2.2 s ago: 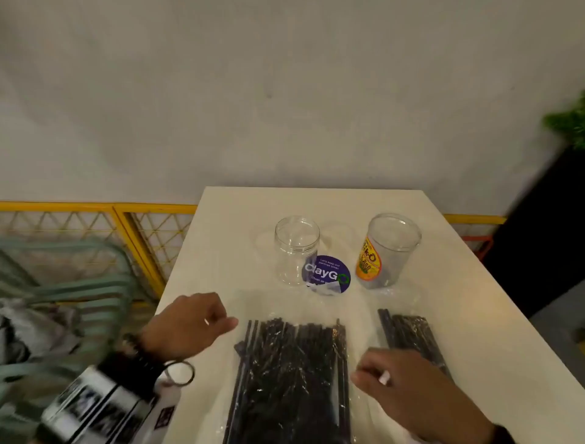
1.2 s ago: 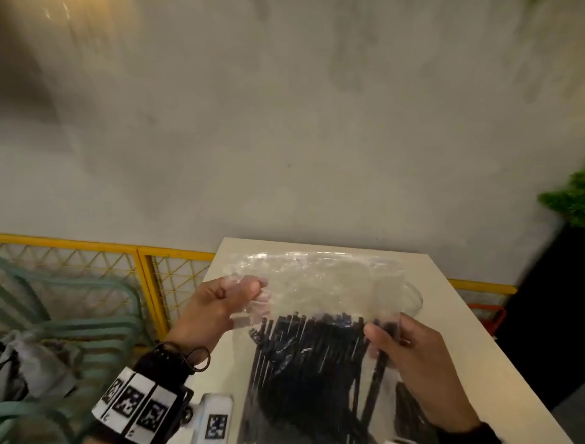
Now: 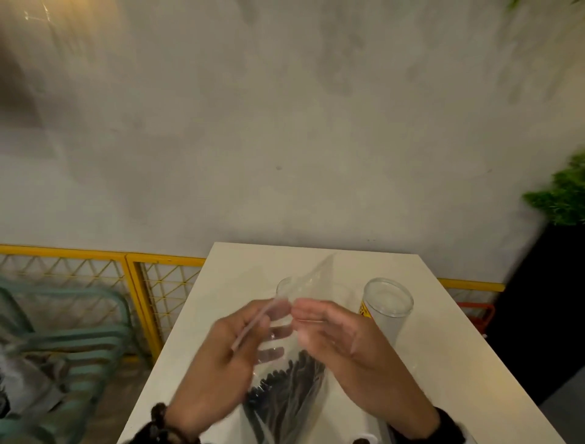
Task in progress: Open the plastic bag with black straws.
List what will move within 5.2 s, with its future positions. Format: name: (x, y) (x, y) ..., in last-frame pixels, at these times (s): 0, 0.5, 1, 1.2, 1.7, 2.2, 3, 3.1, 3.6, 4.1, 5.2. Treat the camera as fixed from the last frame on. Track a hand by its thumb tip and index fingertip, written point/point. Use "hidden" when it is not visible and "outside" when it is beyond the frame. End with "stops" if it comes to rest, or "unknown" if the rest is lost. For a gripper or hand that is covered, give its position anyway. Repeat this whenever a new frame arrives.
large clear plastic bag: (288, 357) (318, 355) (284, 346) (282, 369) (282, 350) (294, 338) (292, 354) (303, 364) (307, 355) (318, 354) (306, 301)
bunch of thin black straws: (283, 395) (318, 377) (260, 388) (271, 396) (281, 394) (292, 374) (291, 379) (304, 380) (316, 401) (326, 405) (305, 344)
left hand: (273, 318)/(294, 303) (269, 274)/(260, 251) (255, 269)/(265, 270) (277, 272)/(283, 274) (252, 243)/(255, 251) (282, 238)/(263, 236) (242, 307)/(238, 271) (233, 322)/(267, 314) (270, 299)/(267, 308) (322, 338)/(307, 332) (314, 358)/(285, 368)
right hand: (298, 329)/(294, 296) (338, 314)/(327, 320) (347, 274)/(349, 279) (279, 261)/(276, 263) (319, 297)/(324, 307) (312, 320)/(323, 329) (358, 327)/(354, 314) (364, 324)/(355, 306) (328, 340)/(345, 354) (347, 311)/(333, 313) (335, 327)/(335, 321)

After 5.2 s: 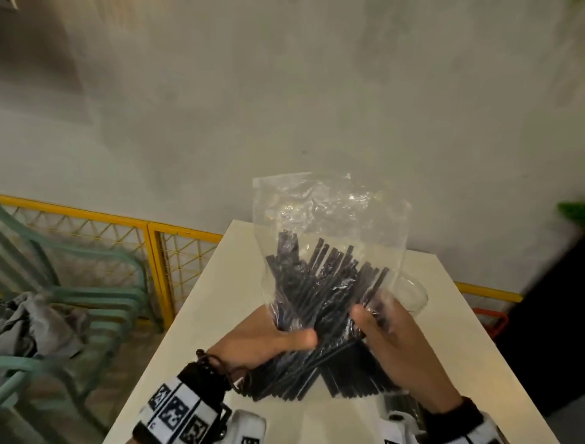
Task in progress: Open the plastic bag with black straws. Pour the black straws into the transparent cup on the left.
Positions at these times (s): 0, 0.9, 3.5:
large clear plastic bag: (324, 279) (330, 281) (340, 325)
bunch of thin black straws: (320, 320) (320, 313) (329, 306)
left hand: (328, 334)/(297, 341) (338, 345)/(335, 325) (344, 355)/(352, 334)
right hand: (352, 308)/(350, 304) (345, 317)/(345, 340) (320, 336)/(322, 334)

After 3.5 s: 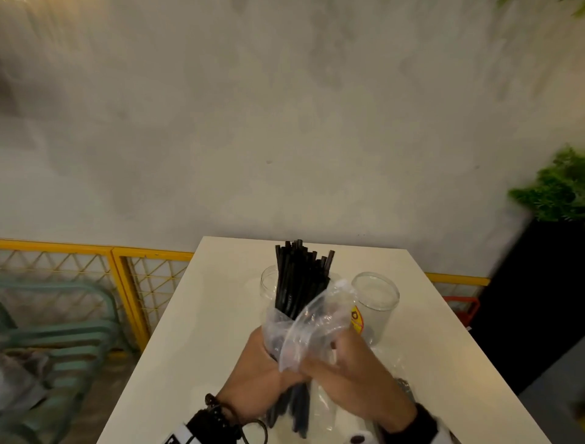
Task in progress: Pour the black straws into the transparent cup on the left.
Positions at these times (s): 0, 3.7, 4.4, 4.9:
large clear plastic bag: (309, 339) (347, 340) (362, 286) (266, 308)
bunch of thin black straws: (297, 320) (342, 336) (369, 301) (308, 322)
small clear jar: (271, 286) (293, 324) (299, 370) (293, 370)
left hand: (317, 369)/(322, 347) (293, 358)/(296, 289) (313, 405)/(296, 326) (313, 394)/(294, 335)
right hand: (289, 354)/(292, 351) (341, 378)/(331, 333) (309, 321)/(290, 296) (292, 337)/(296, 245)

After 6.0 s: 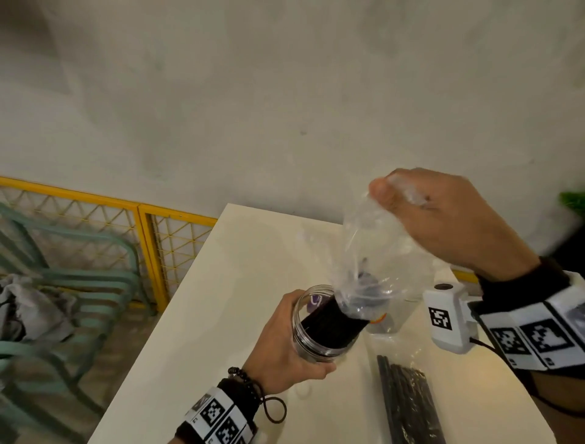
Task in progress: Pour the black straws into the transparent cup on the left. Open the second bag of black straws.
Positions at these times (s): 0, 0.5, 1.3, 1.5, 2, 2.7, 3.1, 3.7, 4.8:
large clear plastic bag: (379, 252) (408, 232) (381, 400) (366, 418) (281, 377) stops
bunch of thin black straws: (340, 316) (341, 318) (312, 262) (320, 261) (341, 263) stops
narrow clear plastic bag: (409, 394) (409, 394) (409, 394) (409, 394) (409, 394) (401, 430) outside (496, 416) (459, 417)
bunch of thick black straws: (409, 403) (409, 403) (409, 403) (409, 403) (409, 403) (414, 441) outside outside outside
small clear jar: (323, 330) (323, 337) (307, 295) (314, 292) stops
left hand: (335, 365)/(317, 296) (338, 368)/(319, 302) (324, 307)/(301, 261) (327, 303)/(305, 265) (283, 322)/(279, 316) (374, 400)/(374, 399) (360, 396)/(352, 386) (408, 379)/(420, 372) (431, 326)/(438, 343)
right hand: (376, 183)/(382, 205) (425, 154)/(422, 186) (409, 375)/(407, 368) (388, 409)/(392, 382) (274, 428)/(292, 366) outside/(428, 435) outside/(445, 438) (423, 413)/(414, 388) (502, 349)/(489, 367)

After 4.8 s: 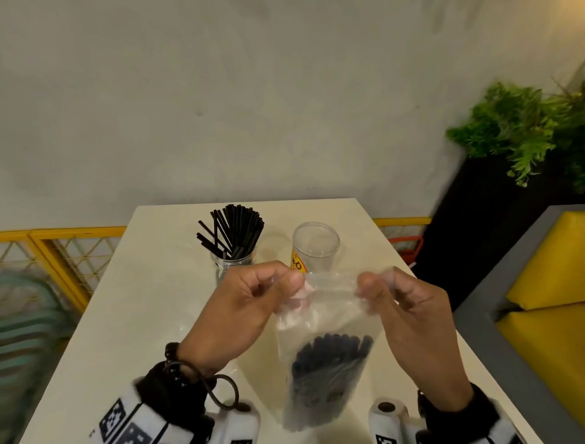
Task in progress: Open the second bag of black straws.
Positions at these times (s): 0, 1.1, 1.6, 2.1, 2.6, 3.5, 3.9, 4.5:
narrow clear plastic bag: (327, 352) (321, 366) (314, 333) (285, 319) (306, 345) (280, 293) (228, 277) (221, 312)
bunch of thick black straws: (324, 380) (322, 383) (310, 357) (281, 347) (302, 375) (290, 340) (243, 316) (236, 321)
left hand: (299, 277)/(310, 291) (325, 334)/(313, 335) (288, 262)/(279, 272) (270, 240)/(269, 235) (295, 269)/(286, 276) (167, 181)/(166, 200) (280, 291)/(265, 270) (255, 296)/(261, 286)
right hand: (361, 280)/(356, 298) (306, 303)/(321, 331) (358, 283)/(368, 262) (310, 310)/(321, 310) (342, 270)/(363, 255) (274, 357)/(281, 305) (213, 362)/(249, 272) (262, 329)/(277, 314)

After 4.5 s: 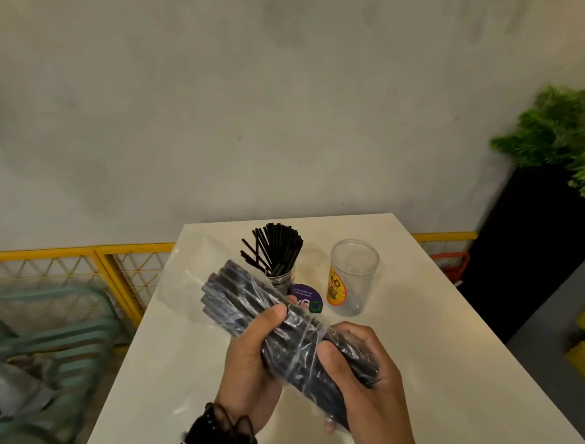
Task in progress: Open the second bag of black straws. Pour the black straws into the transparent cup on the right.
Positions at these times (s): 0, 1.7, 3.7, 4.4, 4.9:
narrow clear plastic bag: (274, 330) (277, 337) (270, 347) (409, 368) (488, 380)
bunch of thick black straws: (288, 339) (284, 350) (256, 334) (398, 354) (476, 365)
left hand: (301, 314)/(305, 304) (298, 315)/(292, 304) (293, 323)/(290, 317) unknown
right hand: (311, 348)/(324, 334) (288, 408)/(294, 363) (264, 422)/(302, 352) unknown

